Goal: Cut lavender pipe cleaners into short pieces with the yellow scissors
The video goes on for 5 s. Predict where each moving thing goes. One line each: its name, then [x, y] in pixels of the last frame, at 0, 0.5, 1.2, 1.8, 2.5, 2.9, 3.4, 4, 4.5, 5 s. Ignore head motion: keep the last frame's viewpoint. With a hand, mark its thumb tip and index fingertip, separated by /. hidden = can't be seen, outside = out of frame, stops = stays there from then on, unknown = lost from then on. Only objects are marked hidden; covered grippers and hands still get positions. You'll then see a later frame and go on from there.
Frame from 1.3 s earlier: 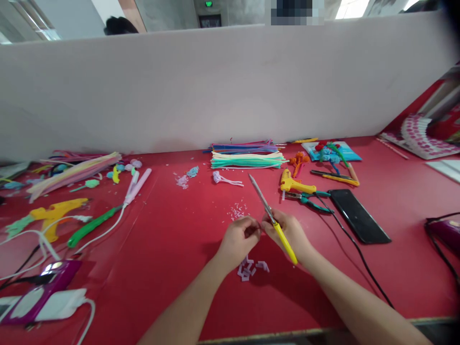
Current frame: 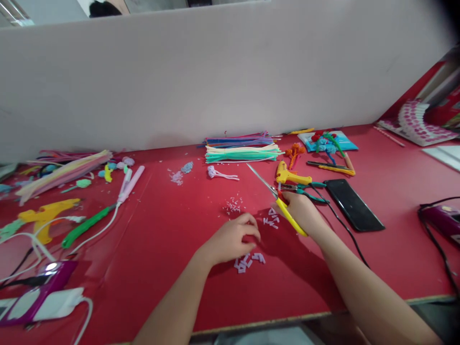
yellow-handled scissors: [277, 198] [273, 201] [269, 205] [266, 212] [255, 216] [253, 218] [253, 218] [253, 217] [256, 210] [266, 218]
short lavender pipe cleaner piece: hidden hidden [254, 231] [254, 220] [224, 203] [223, 202] [222, 202] [223, 201] [234, 205] [253, 223]
left hand: [255, 244]/[263, 244] [248, 234]/[254, 235] [252, 232]/[255, 233] [254, 223]/[254, 224] [225, 205]/[227, 203] [223, 204]/[226, 205] [224, 204]/[225, 205] [223, 204]/[224, 205] [234, 207]/[238, 208] [253, 222]/[256, 228]
right hand: [276, 204]/[282, 207] [272, 206]/[279, 209] [271, 210]/[276, 212] [260, 222]/[263, 225] [251, 226]/[267, 223] [250, 226]/[265, 225] [251, 226]/[265, 226] [252, 225]/[266, 226] [258, 217]/[265, 215] [261, 223]/[262, 226]

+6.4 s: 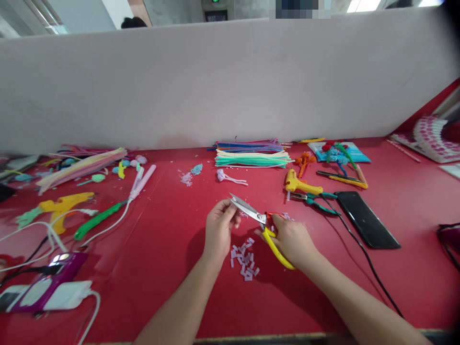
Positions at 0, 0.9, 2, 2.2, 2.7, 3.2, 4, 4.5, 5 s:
yellow-handled scissors: [263, 222] [263, 223] [282, 220] [278, 224] [265, 220] [262, 223] [262, 224] [262, 223] [271, 217]
short lavender pipe cleaner piece: [235, 204] [235, 204] [267, 225] [267, 226] [238, 206] [233, 205] [233, 204] [234, 204] [247, 207]
left hand: [235, 207]/[237, 208] [236, 207]/[238, 207] [266, 226]/[269, 233] [267, 230]/[269, 234] [238, 209]/[239, 209] [235, 209]/[236, 210] [235, 208]/[237, 209] [235, 208]/[237, 209] [247, 212]/[250, 214]
right hand: [262, 231]/[274, 230] [263, 231]/[276, 233] [272, 224]/[272, 227] [272, 227]/[273, 230] [262, 232]/[276, 227] [260, 232]/[274, 232] [261, 232]/[274, 233] [262, 231]/[277, 235] [268, 224]/[275, 225]

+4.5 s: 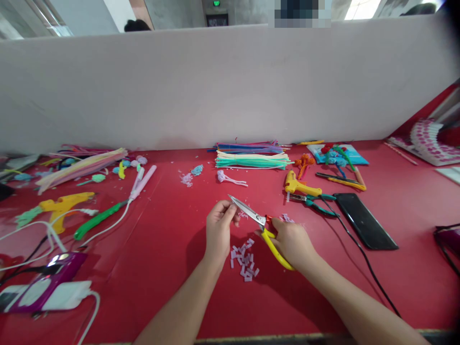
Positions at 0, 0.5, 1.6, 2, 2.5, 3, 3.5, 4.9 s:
yellow-handled scissors: [262, 223] [270, 218] [264, 221] [263, 223] [263, 223] [264, 222] [271, 213] [281, 207]
short lavender pipe cleaner piece: [234, 204] [247, 207] [240, 207] [235, 206] [235, 205] [235, 203] [248, 211] hidden
left hand: [235, 208]/[238, 209] [247, 212]/[250, 215] [240, 209]/[242, 208] [237, 209]/[239, 208] [236, 208]/[239, 208] [237, 208]/[239, 208] [249, 213]/[249, 214] [248, 239]/[257, 236]
right hand: [262, 232]/[276, 235] [268, 225]/[275, 226] [263, 232]/[276, 228] [263, 232]/[275, 230] [263, 231]/[276, 231] [264, 231]/[277, 232] [275, 222]/[277, 216] [284, 214]/[290, 217]

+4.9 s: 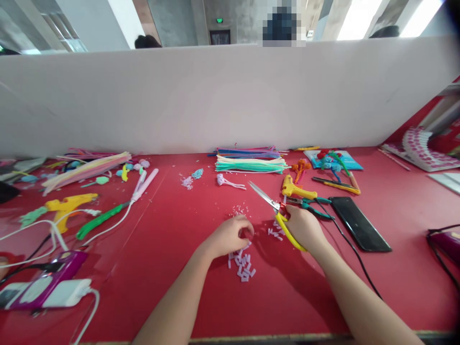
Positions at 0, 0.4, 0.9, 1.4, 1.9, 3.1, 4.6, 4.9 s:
yellow-handled scissors: [277, 210] [272, 214] [263, 228] [263, 228] [263, 229] [267, 223] [260, 224] [260, 224]
short lavender pipe cleaner piece: hidden [251, 242] [254, 233] [258, 232] [259, 234] [247, 213] [232, 207] [232, 206]
left hand: [245, 240]/[253, 237] [248, 237]/[254, 239] [253, 231]/[254, 228] [258, 233]/[262, 232] [255, 236]/[261, 234] [248, 218]/[248, 218] [233, 209]/[234, 207] [233, 209]/[234, 208]
right hand: [280, 216]/[286, 219] [275, 221]/[280, 223] [265, 231]/[269, 234] [265, 232]/[267, 235] [264, 233]/[268, 235] [264, 229]/[273, 230] [260, 231]/[273, 232] [259, 231]/[272, 232]

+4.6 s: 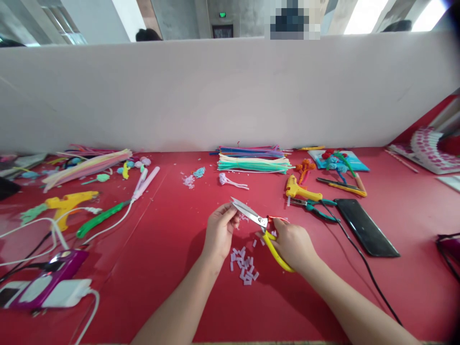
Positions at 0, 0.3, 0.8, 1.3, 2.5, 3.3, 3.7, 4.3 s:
right hand: [264, 233]/[277, 234] [263, 233]/[276, 234] [262, 234]/[276, 236] [270, 228]/[279, 224] [266, 234]/[276, 230] [261, 234]/[274, 234] [263, 235]/[275, 236] [266, 232]/[279, 235]

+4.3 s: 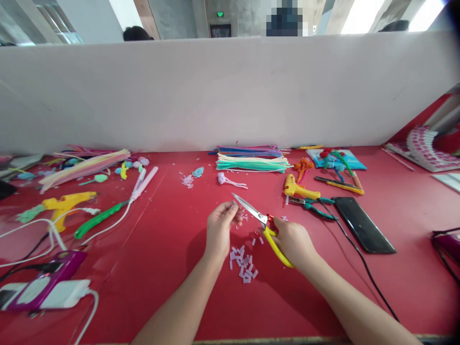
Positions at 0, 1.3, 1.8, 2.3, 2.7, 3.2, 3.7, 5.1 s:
yellow-handled scissors: [264, 222] [267, 222] [260, 226] [259, 226] [260, 225] [268, 217] [279, 223] [260, 226]
short lavender pipe cleaner piece: [235, 203] [240, 205] [233, 207] [232, 206] [232, 205] [237, 204] [263, 224] [233, 207]
left hand: [236, 208]/[239, 208] [241, 210]/[241, 210] [235, 209]/[237, 209] [234, 209]/[237, 208] [233, 209]/[236, 208] [237, 208]/[239, 208] [263, 225]/[266, 233] [236, 210]/[237, 209]
right hand: [264, 230]/[277, 233] [265, 232]/[275, 228] [258, 235]/[271, 235] [258, 235]/[271, 236] [259, 236]/[272, 237] [268, 226]/[277, 224] [270, 227]/[268, 230] [260, 234]/[271, 235]

